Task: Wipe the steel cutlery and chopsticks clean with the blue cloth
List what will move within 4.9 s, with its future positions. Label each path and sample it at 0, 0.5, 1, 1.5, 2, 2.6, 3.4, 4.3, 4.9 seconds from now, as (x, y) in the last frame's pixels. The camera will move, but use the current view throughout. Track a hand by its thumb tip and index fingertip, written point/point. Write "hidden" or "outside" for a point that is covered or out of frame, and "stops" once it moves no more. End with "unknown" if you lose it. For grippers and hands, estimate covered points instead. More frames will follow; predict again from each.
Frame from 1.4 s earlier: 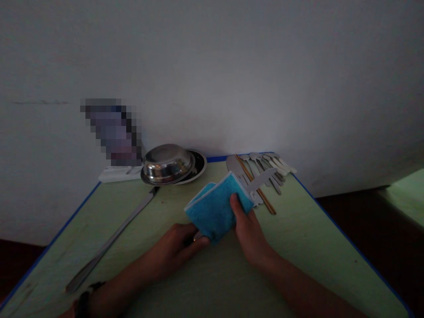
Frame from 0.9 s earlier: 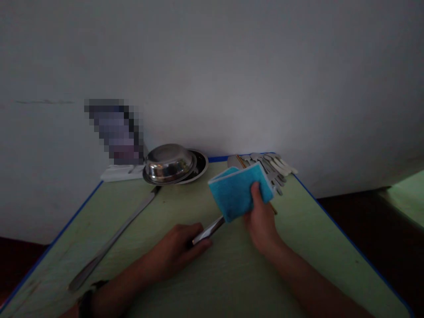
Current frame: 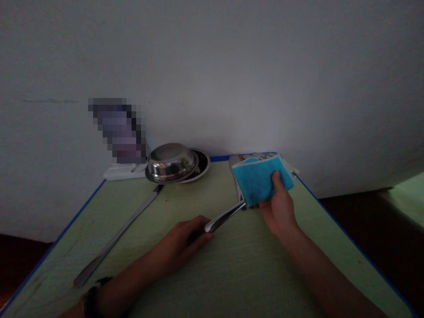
blue cloth: (261, 180) (224, 205) (227, 204) (263, 181) (257, 183) (264, 181) (230, 202) (240, 194) (239, 194)
steel table knife: (242, 206) (235, 201) (233, 200) (238, 201) (235, 203) (242, 211) (239, 203) (228, 217) (228, 218)
left hand: (211, 235)/(209, 239) (206, 223)/(203, 223) (208, 233)/(201, 247) (205, 229)/(216, 215) (205, 226)/(218, 211) (210, 246)/(220, 227) (210, 237)/(208, 237) stops
right hand: (276, 170)/(267, 169) (240, 197)/(236, 190) (243, 191)/(238, 187) (281, 174)/(269, 170) (274, 173)/(262, 171) (273, 176)/(266, 173) (241, 188)/(236, 188) (258, 182)/(247, 181) (257, 182)/(247, 181)

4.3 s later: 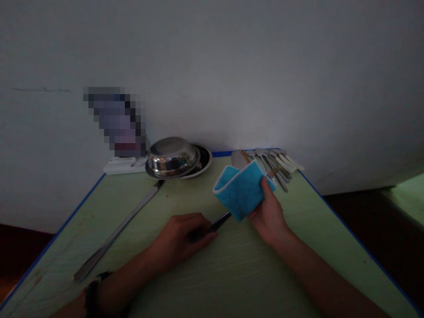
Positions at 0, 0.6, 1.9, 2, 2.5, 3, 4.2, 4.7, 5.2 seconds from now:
blue cloth: (243, 190) (242, 190) (231, 201) (231, 201) (247, 185) (232, 198) (229, 202) (225, 199) (220, 200)
steel table knife: (231, 214) (231, 214) (241, 198) (241, 199) (234, 214) (238, 200) (242, 199) (244, 192) (247, 190)
left hand: (211, 235)/(208, 238) (213, 235)/(210, 238) (215, 238)/(210, 242) (215, 239)/(211, 242) (212, 246)/(196, 257) (216, 248)/(206, 256) (215, 243)/(212, 248) (213, 227)/(209, 247) (212, 230)/(205, 246)
right hand: (262, 178)/(251, 177) (262, 177)/(251, 177) (244, 185)/(239, 185) (244, 185)/(239, 185) (266, 174)/(254, 175) (250, 187)/(241, 184) (244, 192)/(237, 189) (238, 196)/(233, 189) (221, 212)/(222, 199)

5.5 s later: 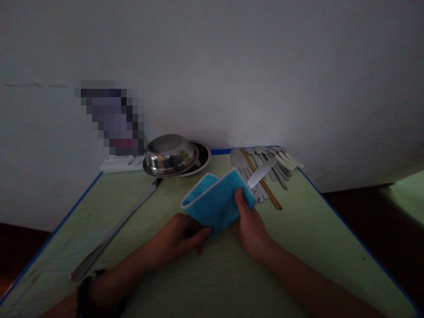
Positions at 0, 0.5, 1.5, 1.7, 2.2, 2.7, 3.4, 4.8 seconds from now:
blue cloth: (217, 201) (236, 188) (247, 182) (236, 189) (237, 190) (237, 191) (222, 202) hidden
steel table knife: (241, 192) (235, 201) (229, 209) (224, 215) (224, 216) (224, 218) (228, 212) (206, 176)
left hand: (211, 232)/(198, 252) (209, 230)/(207, 239) (209, 232)/(211, 233) (210, 237)/(208, 238) (213, 243)/(202, 248) (211, 244)/(202, 251) (213, 244)/(208, 248) (198, 215)/(195, 231)
right hand: (237, 192)/(230, 191) (257, 177)/(246, 177) (266, 174)/(256, 172) (253, 179)/(247, 178) (253, 177)/(246, 177) (255, 177)/(246, 177) (239, 192)/(235, 186) unknown

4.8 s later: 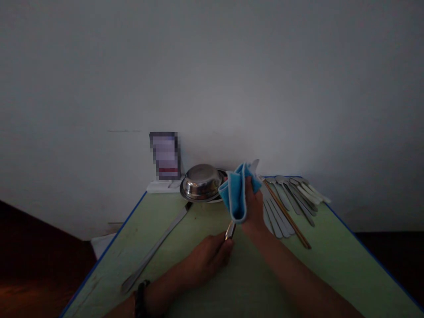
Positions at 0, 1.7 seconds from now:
left hand: (234, 243)/(230, 258) (233, 234)/(231, 245)

